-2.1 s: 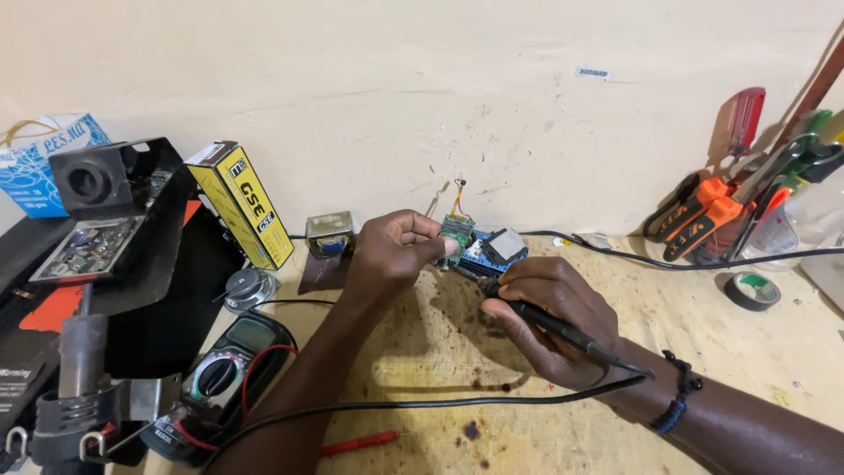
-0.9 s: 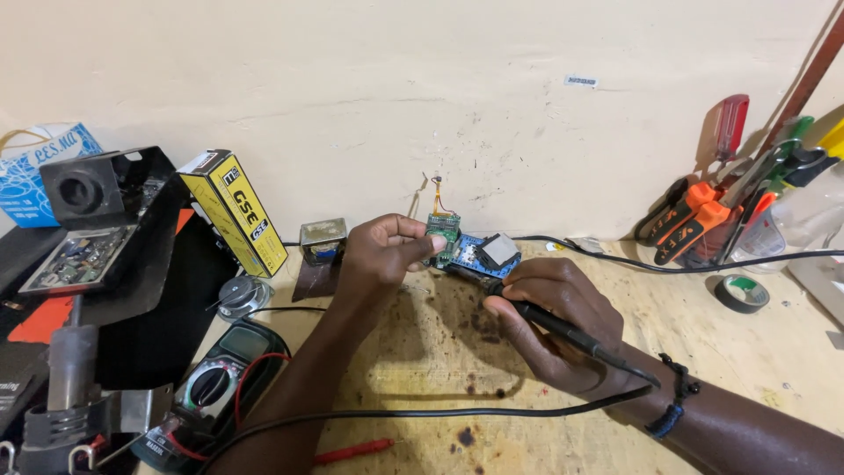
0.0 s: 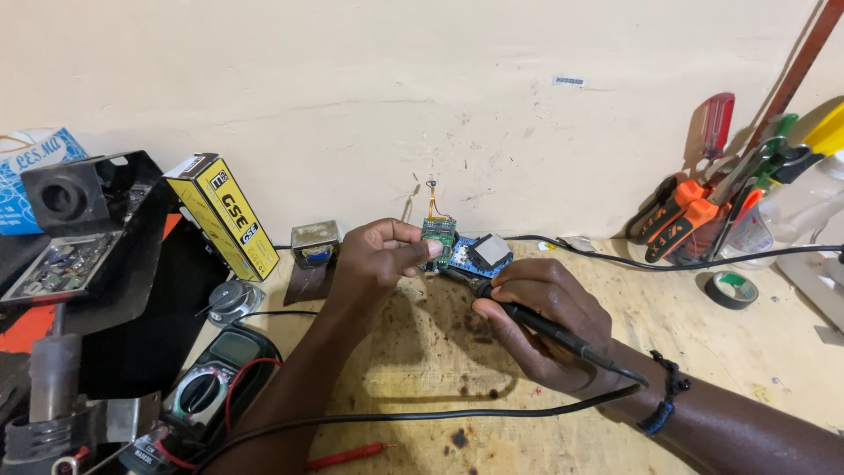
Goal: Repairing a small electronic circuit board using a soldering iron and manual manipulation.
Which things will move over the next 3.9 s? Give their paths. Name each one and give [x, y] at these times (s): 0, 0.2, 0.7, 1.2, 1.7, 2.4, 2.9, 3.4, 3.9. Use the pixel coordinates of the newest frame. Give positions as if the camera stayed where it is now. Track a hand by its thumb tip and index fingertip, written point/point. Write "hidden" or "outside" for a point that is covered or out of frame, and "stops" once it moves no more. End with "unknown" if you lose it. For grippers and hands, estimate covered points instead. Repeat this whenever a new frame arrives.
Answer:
black soldering iron: [537, 323] [536, 323] [533, 323] [535, 324] [561, 315] [572, 298] [562, 225] [257, 122] outside
small green circuit board with wires: [439, 243] [439, 244] [440, 246] [441, 247] [439, 242] [443, 241] [441, 244] [485, 240] [531, 237]
left hand: [438, 244]/[426, 244] [439, 245]/[428, 244] [442, 246]/[429, 250] [442, 248]/[431, 250] [438, 243]/[425, 245] [442, 244]/[428, 245] [441, 243]/[432, 248] [504, 238]/[506, 235] [517, 241]/[514, 230]
right hand: [484, 309]/[495, 292] [483, 309]/[494, 292] [482, 311]/[493, 294] [482, 314]/[493, 296] [511, 292]/[518, 285] [521, 272]/[531, 268] [513, 210]/[529, 222] [172, 154]/[225, 146] outside

